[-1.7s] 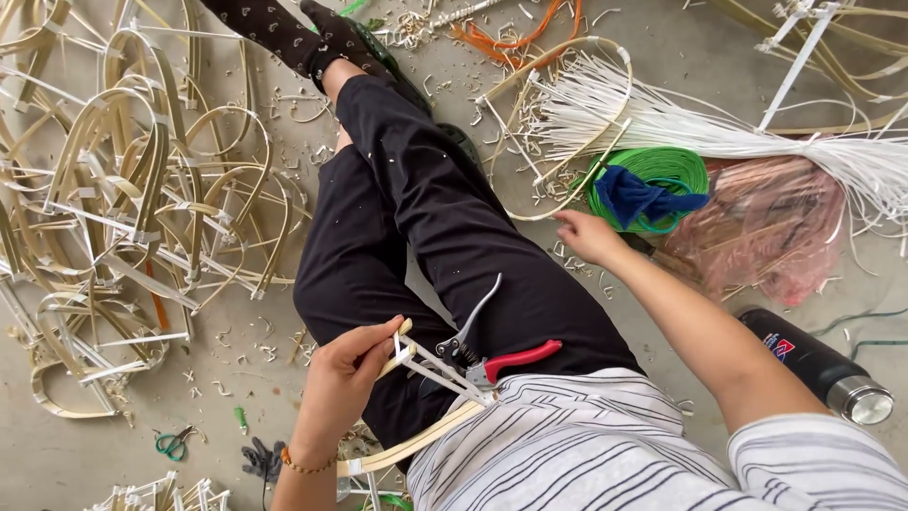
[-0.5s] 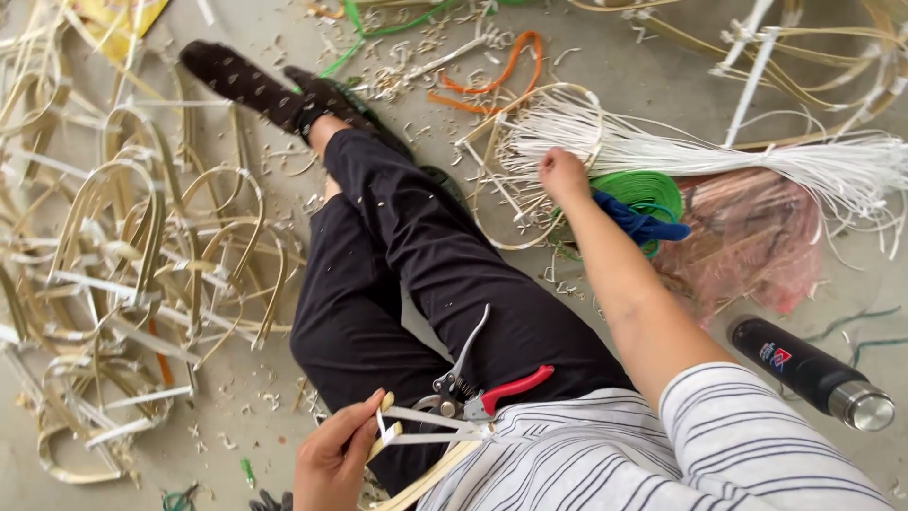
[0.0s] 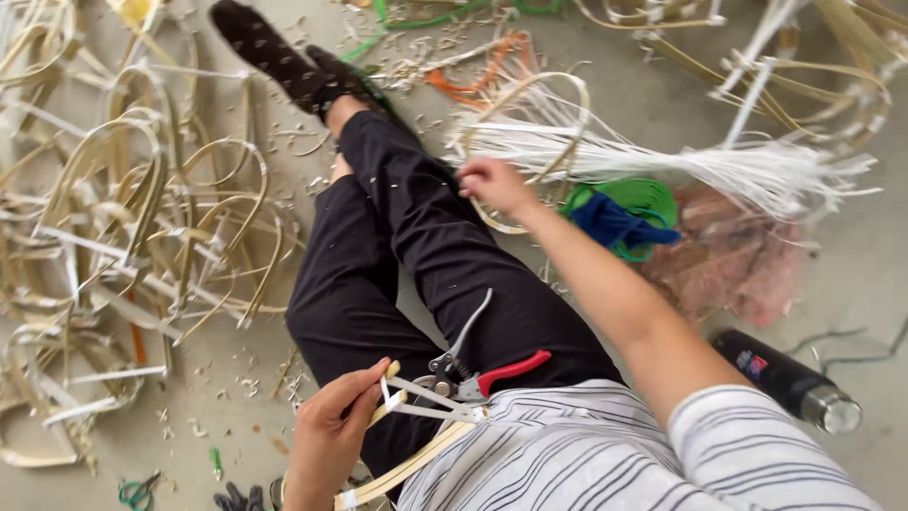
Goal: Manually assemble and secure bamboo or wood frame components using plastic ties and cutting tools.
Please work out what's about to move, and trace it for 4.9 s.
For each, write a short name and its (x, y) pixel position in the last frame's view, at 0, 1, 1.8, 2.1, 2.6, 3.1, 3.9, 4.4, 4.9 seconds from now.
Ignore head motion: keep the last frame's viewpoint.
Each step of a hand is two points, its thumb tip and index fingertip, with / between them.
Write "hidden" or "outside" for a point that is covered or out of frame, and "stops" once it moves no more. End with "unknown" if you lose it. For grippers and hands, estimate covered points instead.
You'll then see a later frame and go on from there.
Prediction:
curved bamboo frame with white crossbars: (411, 440) (425, 426) (404, 482) (405, 476) (368, 493) outside (340, 504) (356, 504) outside
white plastic binding strip: hidden (531, 170) (476, 231) (496, 236) (458, 354) (419, 373) (412, 362) (420, 361) (419, 375)
left hand: (379, 387)/(384, 363) (390, 389)/(393, 367) (390, 401)/(398, 381) (402, 397)/(407, 377) (419, 436)/(425, 411) (415, 448)/(415, 426) (402, 433)/(405, 412) (400, 425)/(398, 403) (417, 455)/(417, 435)
right hand: (465, 182)/(458, 174) (508, 167)/(509, 168) (560, 108)/(557, 100) (603, 106)/(592, 102) (489, 387)/(477, 392) (452, 415)/(424, 428) (434, 424)/(415, 433) (448, 403)/(438, 411) (455, 436)/(442, 447)

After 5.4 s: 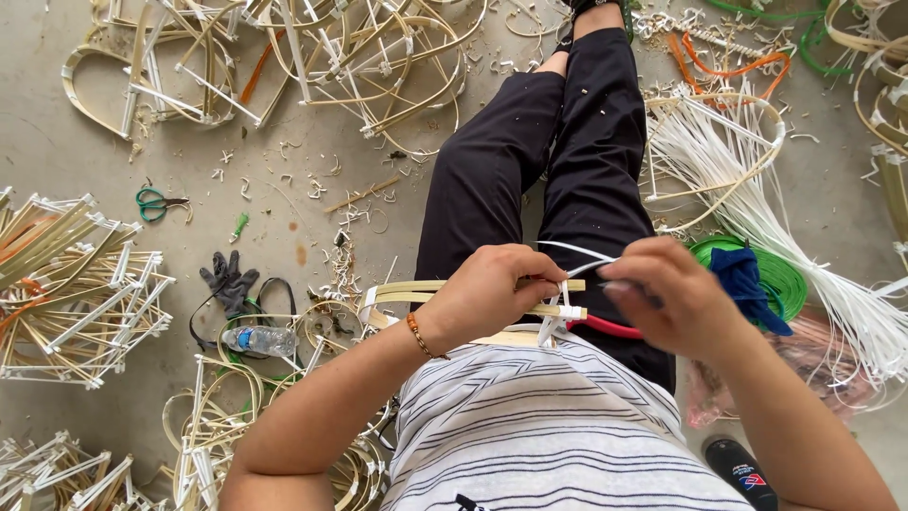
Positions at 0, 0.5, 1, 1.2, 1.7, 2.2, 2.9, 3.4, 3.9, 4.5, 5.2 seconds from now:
white plastic binding strip: (589, 253) (601, 281) (612, 277) (607, 302) (600, 260) (597, 271) (622, 226) (620, 222) (619, 202) (603, 201) (603, 241)
right hand: (619, 280)/(605, 263) (594, 266)/(585, 269) (585, 286)/(580, 296) (586, 305)/(584, 318) (623, 292)/(600, 263) (614, 293)/(605, 277) (606, 291)/(594, 281) (606, 294)/(588, 283) (599, 292)/(583, 282) (580, 290)/(586, 263) (569, 299)/(585, 272)

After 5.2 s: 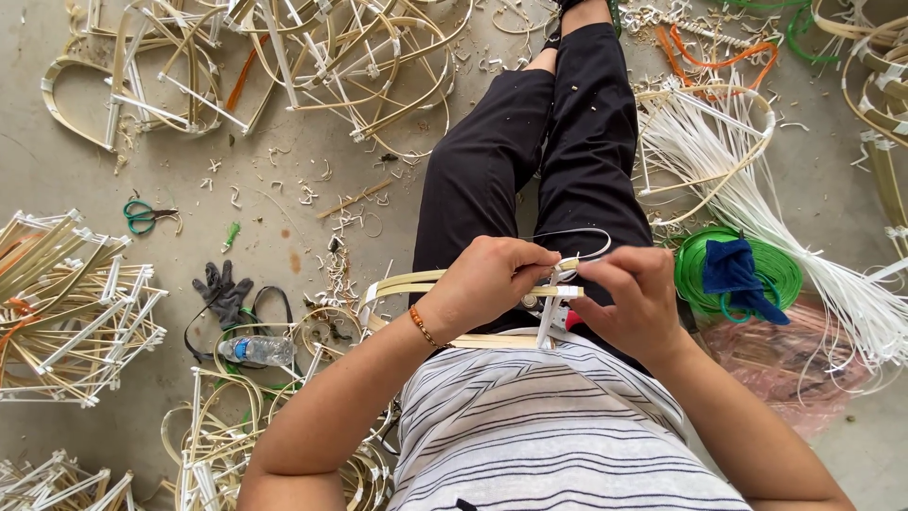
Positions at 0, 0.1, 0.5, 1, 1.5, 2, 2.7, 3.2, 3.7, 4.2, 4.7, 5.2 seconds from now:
curved bamboo frame with white crossbars: (454, 302) (455, 303) (457, 303) (462, 305) (475, 314) (477, 309) (482, 313) (480, 314) (481, 313) (476, 321) (482, 278) (480, 289)
white plastic binding strip: (599, 234) (600, 235) (599, 237) (606, 245) (652, 227) (627, 201) (679, 194) (678, 180) (649, 220) (707, 184) (596, 37) (544, 107)
left hand: (550, 267)/(558, 255) (550, 268)/(558, 256) (552, 271)/(561, 259) (558, 275)/(567, 268) (561, 283)/(565, 275) (570, 282)/(581, 269) (571, 286)/(578, 285) (569, 279)/(572, 280) (573, 284)/(575, 283) (570, 298)/(574, 291) (513, 190)/(518, 201) (532, 220)/(539, 226)
right hand: (566, 294)/(582, 266) (564, 292)/(575, 273) (583, 293)/(582, 280) (598, 288)/(599, 281) (571, 265)/(576, 259) (613, 256)/(603, 257) (617, 278)/(606, 272) (622, 296)/(614, 286) (596, 298)/(580, 300) (582, 256)/(572, 251) (515, 151)/(508, 157) (529, 180)/(522, 184)

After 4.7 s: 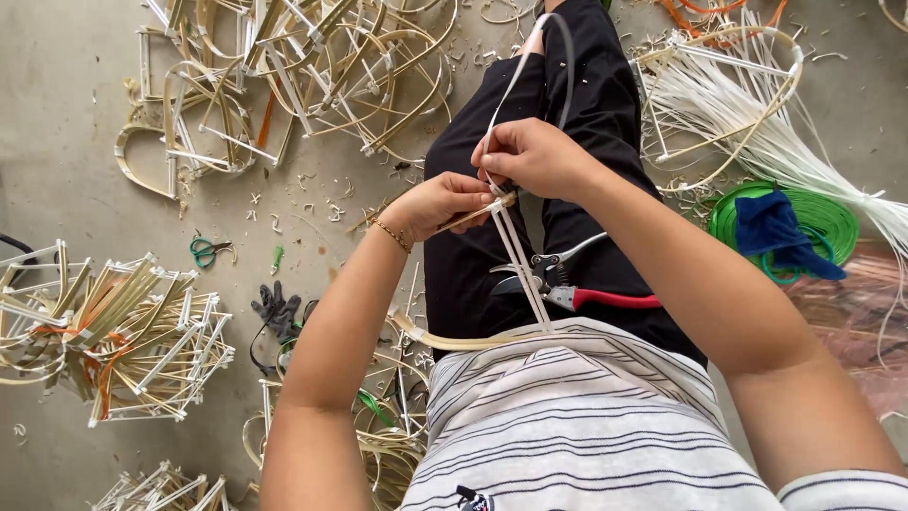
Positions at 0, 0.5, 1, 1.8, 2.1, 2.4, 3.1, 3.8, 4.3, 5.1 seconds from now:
curved bamboo frame with white crossbars: (475, 284) (470, 296) (423, 330) (436, 347) (431, 337) (433, 335) (435, 331) (455, 330) (450, 324) (437, 324)
white plastic binding strip: (536, 35) (494, 114) (532, 189) (521, 194) (509, 192) (519, 193) (509, 203) (515, 259) (499, 236) (519, 256)
left hand: (490, 195)/(499, 204) (507, 222)/(518, 226) (516, 302)/(524, 292) (523, 303)/(532, 295) (520, 291)/(528, 290) (520, 292)/(525, 295) (517, 298)/(522, 295) (508, 266)/(514, 265) (506, 248)/(500, 247) (509, 278)/(506, 272)
right hand: (480, 159)/(476, 165) (491, 186)/(487, 190) (558, 312)/(520, 303) (544, 308)/(540, 300) (545, 304)/(543, 295) (539, 286)/(552, 283) (518, 278)/(521, 267) (548, 281)/(519, 276) (535, 277)/(501, 263) (526, 225)/(511, 227)

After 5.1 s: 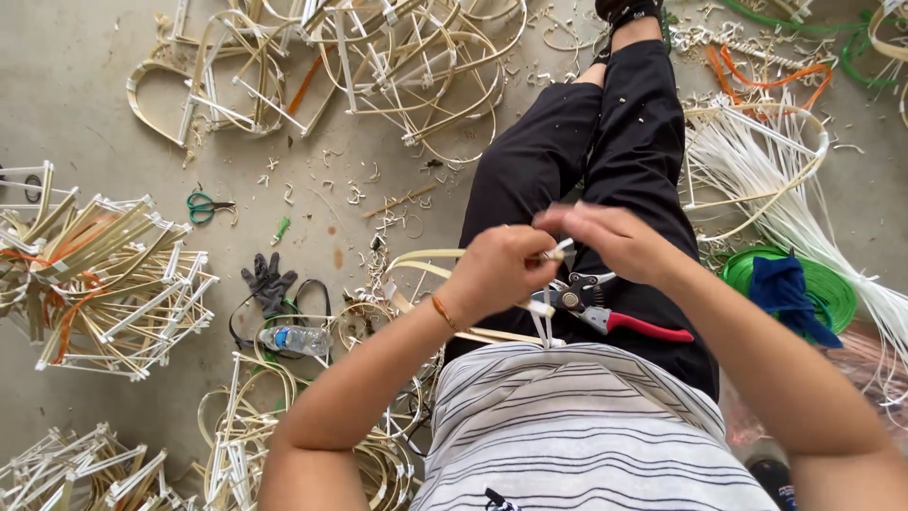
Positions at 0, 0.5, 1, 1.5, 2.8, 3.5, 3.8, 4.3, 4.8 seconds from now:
curved bamboo frame with white crossbars: (468, 295) (466, 304) (450, 315) (474, 337) (505, 312) (505, 320) (513, 329) stops
white plastic binding strip: (563, 247) (569, 273) (569, 276) hidden (676, 145) (606, 176) (619, 134) (625, 130) (656, 146)
left hand: (552, 264)/(549, 258) (565, 287)/(562, 271) (562, 297)/(550, 289) (557, 285)/(552, 275) (609, 246)/(595, 238) (583, 252)/(563, 251) (588, 247)/(571, 236) (583, 257)/(567, 253) (587, 262)/(566, 256)
right hand: (576, 219)/(557, 220) (570, 273)/(560, 284) (574, 278)/(578, 275) (566, 264)/(561, 258) outside (597, 243)/(586, 241) (593, 245)/(583, 241) (593, 261)/(598, 245) (589, 266)/(602, 260)

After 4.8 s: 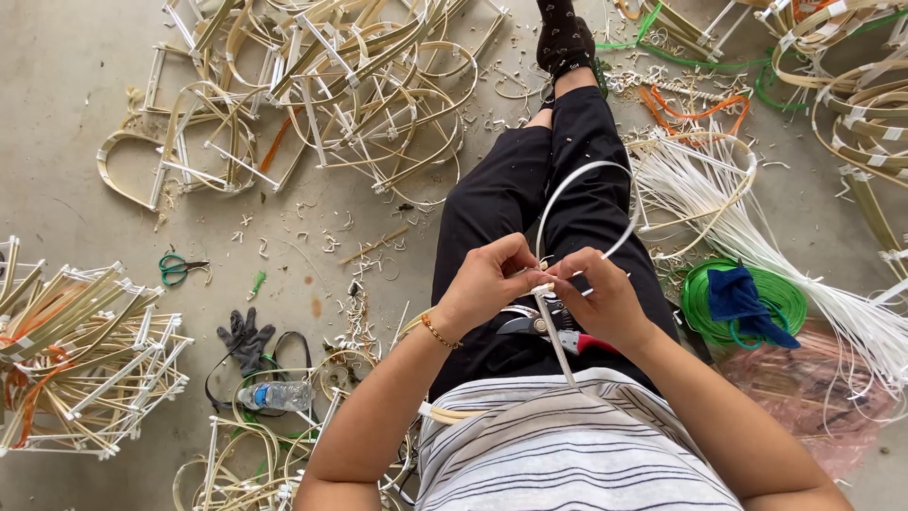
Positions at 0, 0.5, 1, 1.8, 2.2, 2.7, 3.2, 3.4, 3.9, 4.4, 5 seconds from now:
curved bamboo frame with white crossbars: (490, 352) (494, 355) (492, 356) (506, 313) (512, 341) (519, 359) (514, 359) (520, 358) (511, 322) (531, 308) (541, 279)
white plastic binding strip: (596, 166) (558, 176) (588, 168) (475, 229) (663, 259) (609, 238) (509, 216) (535, 203) (622, 191) (641, 195) (618, 127)
blue cloth: (742, 302) (742, 302) (742, 302) (742, 302) (742, 302) (742, 302) (742, 302) (742, 302) (717, 299) (824, 346) (815, 358)
teal-handled scissors: hidden hidden hidden hidden hidden hidden hidden hidden hidden (725, 320) (718, 285)
left hand: (549, 276)/(530, 273) (547, 279)/(530, 277) (553, 288)/(551, 279) (494, 280)/(498, 271) (528, 275)/(537, 262) (569, 282)/(573, 285) (546, 296)/(546, 293) (540, 294)/(542, 287) (524, 257)/(519, 255) (546, 276)/(550, 232) (528, 209)/(540, 192)
right hand: (552, 281)/(564, 273) (580, 256)/(577, 277) (546, 236)/(550, 251) (518, 283)/(508, 294) (606, 244)/(611, 202) (561, 260)/(535, 288) (555, 213)/(574, 240) (563, 201)/(576, 225) (719, 326)/(733, 311) (783, 354)/(818, 343) (718, 299)/(724, 282)

